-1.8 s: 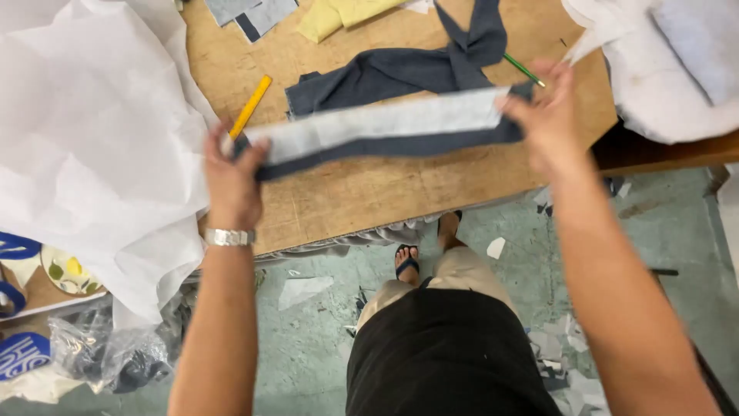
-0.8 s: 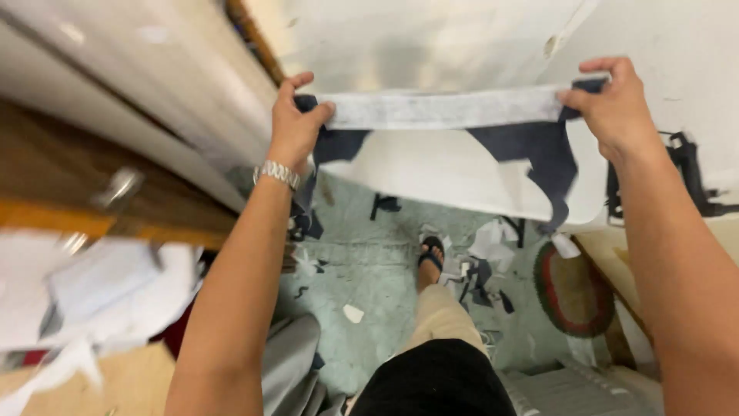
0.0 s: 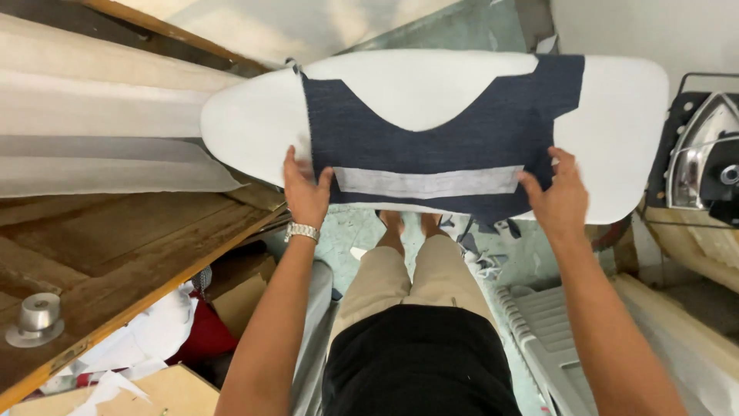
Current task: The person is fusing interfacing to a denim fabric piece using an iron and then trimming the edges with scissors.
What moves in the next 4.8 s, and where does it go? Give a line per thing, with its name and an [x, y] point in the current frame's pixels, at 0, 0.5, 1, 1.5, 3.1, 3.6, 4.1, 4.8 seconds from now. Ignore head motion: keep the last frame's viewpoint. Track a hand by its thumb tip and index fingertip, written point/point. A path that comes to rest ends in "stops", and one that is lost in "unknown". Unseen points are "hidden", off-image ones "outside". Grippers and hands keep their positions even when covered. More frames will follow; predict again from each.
large dark blue denim piece with curved cutout: [439, 149] [433, 128] [413, 126] stops
white interfacing strip: [427, 184] [427, 162] [406, 163] stops
left hand: [330, 170]/[289, 145] [370, 156]/[355, 121] [404, 203]/[397, 167] [434, 203]/[422, 169] [359, 384]/[378, 378] unknown
right hand: [520, 173]/[553, 148] [493, 149]/[503, 120] [480, 189]/[483, 170] [710, 210]/outside unknown

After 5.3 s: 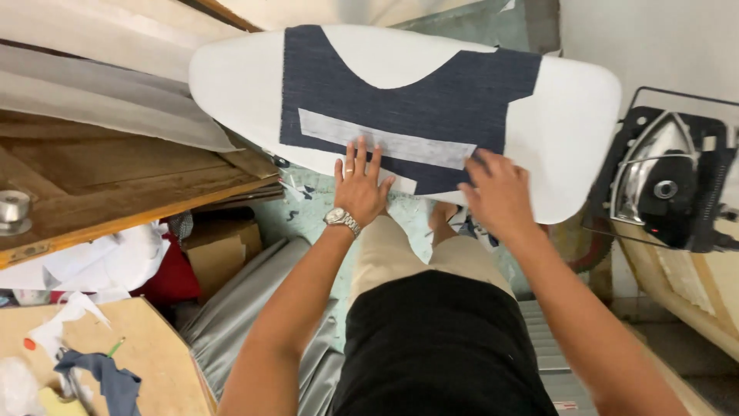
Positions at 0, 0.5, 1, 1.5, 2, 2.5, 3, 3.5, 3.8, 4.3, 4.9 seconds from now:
large dark blue denim piece with curved cutout: [406, 110] [406, 110] [406, 110] [391, 110] [387, 101] stops
white interfacing strip: [388, 143] [388, 143] [388, 143] [388, 143] [388, 143] [385, 145] [383, 145] [387, 115] [381, 151] [379, 147] [373, 141]
left hand: [393, 178]/[378, 148] [360, 166]/[352, 133] [349, 175]/[342, 140] [322, 143]/[309, 110] [298, 122]/[294, 87] [330, 139]/[323, 113] [328, 139]/[326, 127] [310, 102]/[307, 93] [315, 137]/[311, 119] [317, 136]/[306, 105] [382, 190]/[381, 154]
right hand: [465, 186]/[468, 160] [429, 181]/[437, 153] [415, 181]/[435, 159] [467, 172]/[487, 152] [471, 169]/[482, 147] [452, 168]/[465, 150] [449, 177]/[451, 173] [481, 139]/[490, 131] [458, 170]/[471, 155] [459, 167]/[478, 148] [402, 186]/[426, 161]

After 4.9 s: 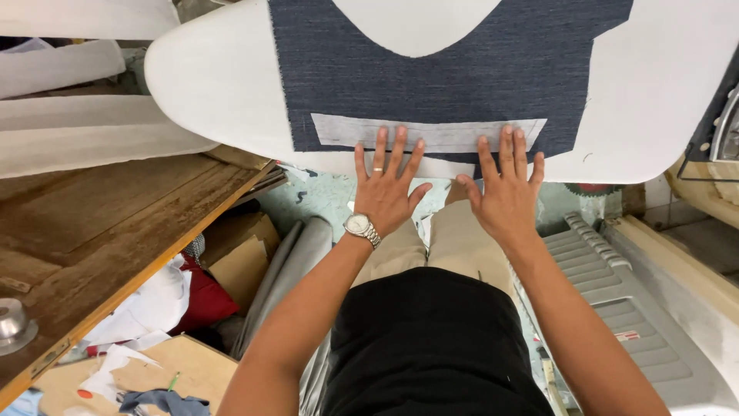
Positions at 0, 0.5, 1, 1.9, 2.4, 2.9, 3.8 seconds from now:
left hand: [431, 183]/[423, 140] [426, 181]/[417, 139] [430, 185]/[422, 145] [424, 182]/[415, 142] [437, 188]/[418, 148] [438, 182]/[417, 143] [429, 175]/[406, 137]
right hand: [457, 176]/[481, 139] [465, 177]/[496, 140] [455, 180]/[480, 144] [463, 176]/[485, 142] [658, 150]/[680, 116] outside [481, 162]/[477, 140]

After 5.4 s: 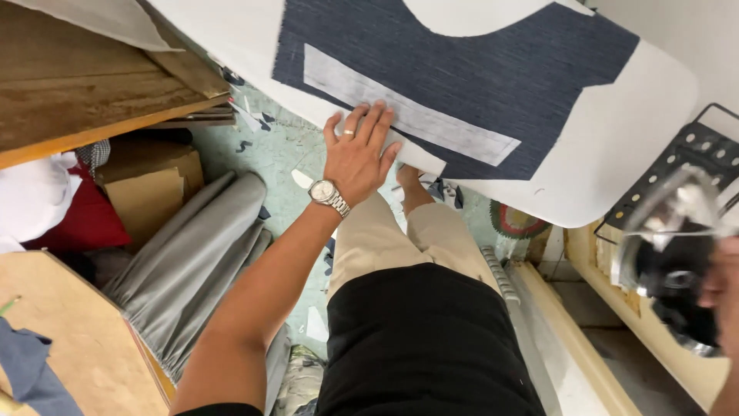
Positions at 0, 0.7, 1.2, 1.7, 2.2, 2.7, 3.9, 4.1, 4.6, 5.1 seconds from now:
steel steam iron with black handle: [672, 260] [443, 113] [449, 112] [484, 126] [500, 132] [505, 133] [533, 139] [530, 140] [550, 135] [571, 156]
left hand: [400, 141]/[392, 108] [378, 124]/[384, 96] [368, 123]/[379, 90] [369, 115]/[373, 90] [413, 119]/[420, 113] [412, 115]/[416, 111] [434, 131]/[439, 128] [427, 130]/[434, 124] [407, 118]/[418, 111] [407, 118]/[416, 112]
right hand: [706, 245]/[694, 258] [412, 149]/[455, 139] [409, 150]/[448, 135] [442, 155]/[485, 151] [458, 166]/[494, 151] [458, 162]/[494, 151] [481, 174]/[517, 162] [480, 179]/[518, 164] [480, 179]/[516, 167] [521, 207]/[558, 196]

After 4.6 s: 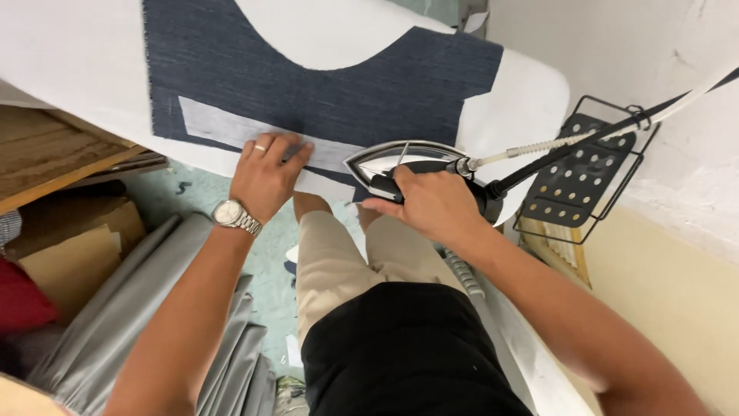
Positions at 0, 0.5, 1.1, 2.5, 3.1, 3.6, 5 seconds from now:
steel steam iron with black handle: [413, 165] [447, 178] [332, 150] [194, 106] [204, 110] [210, 109] [199, 108]
left hand: [300, 157]/[310, 149] [299, 157]/[308, 150] [246, 140]/[254, 135] [90, 64]/[70, 21] [124, 67]/[102, 28] [106, 61]/[88, 27] [96, 60]/[91, 26]
right hand: [369, 211]/[407, 191] [417, 228]/[453, 210] [293, 195]/[341, 180] [150, 145]/[218, 128] [144, 141]/[215, 136] [131, 147]/[202, 139] [147, 144]/[217, 134]

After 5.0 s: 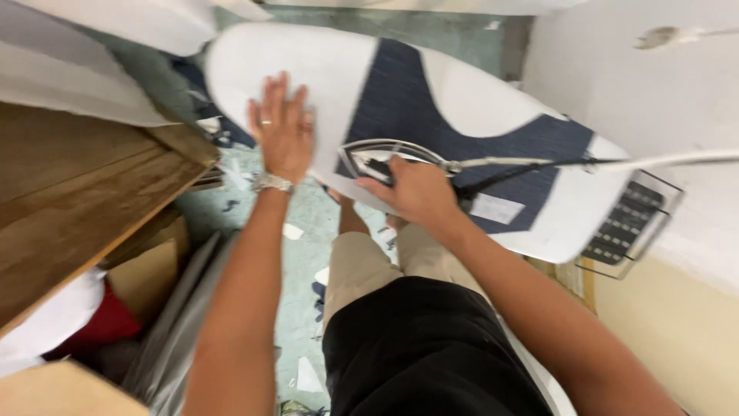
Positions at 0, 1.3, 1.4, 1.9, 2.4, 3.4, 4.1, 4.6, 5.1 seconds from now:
steel steam iron with black handle: [398, 162] [440, 185] [434, 181] [400, 169] [397, 164] [409, 181] [434, 183] [432, 181] [406, 164]
left hand: [306, 115]/[303, 88] [364, 165]/[372, 148] [358, 161]/[371, 146] [342, 117]/[349, 90] [335, 105]/[334, 72] [351, 141]/[355, 133] [366, 163]/[374, 144] [364, 162]/[370, 144] [332, 140]/[333, 119]
right hand: [359, 186]/[398, 180] [411, 216]/[446, 206] [406, 210]/[440, 202] [373, 188]/[405, 191] [368, 182]/[400, 187] [376, 206]/[407, 196] [405, 211]/[437, 202] [403, 209]/[437, 204] [379, 182]/[415, 182]

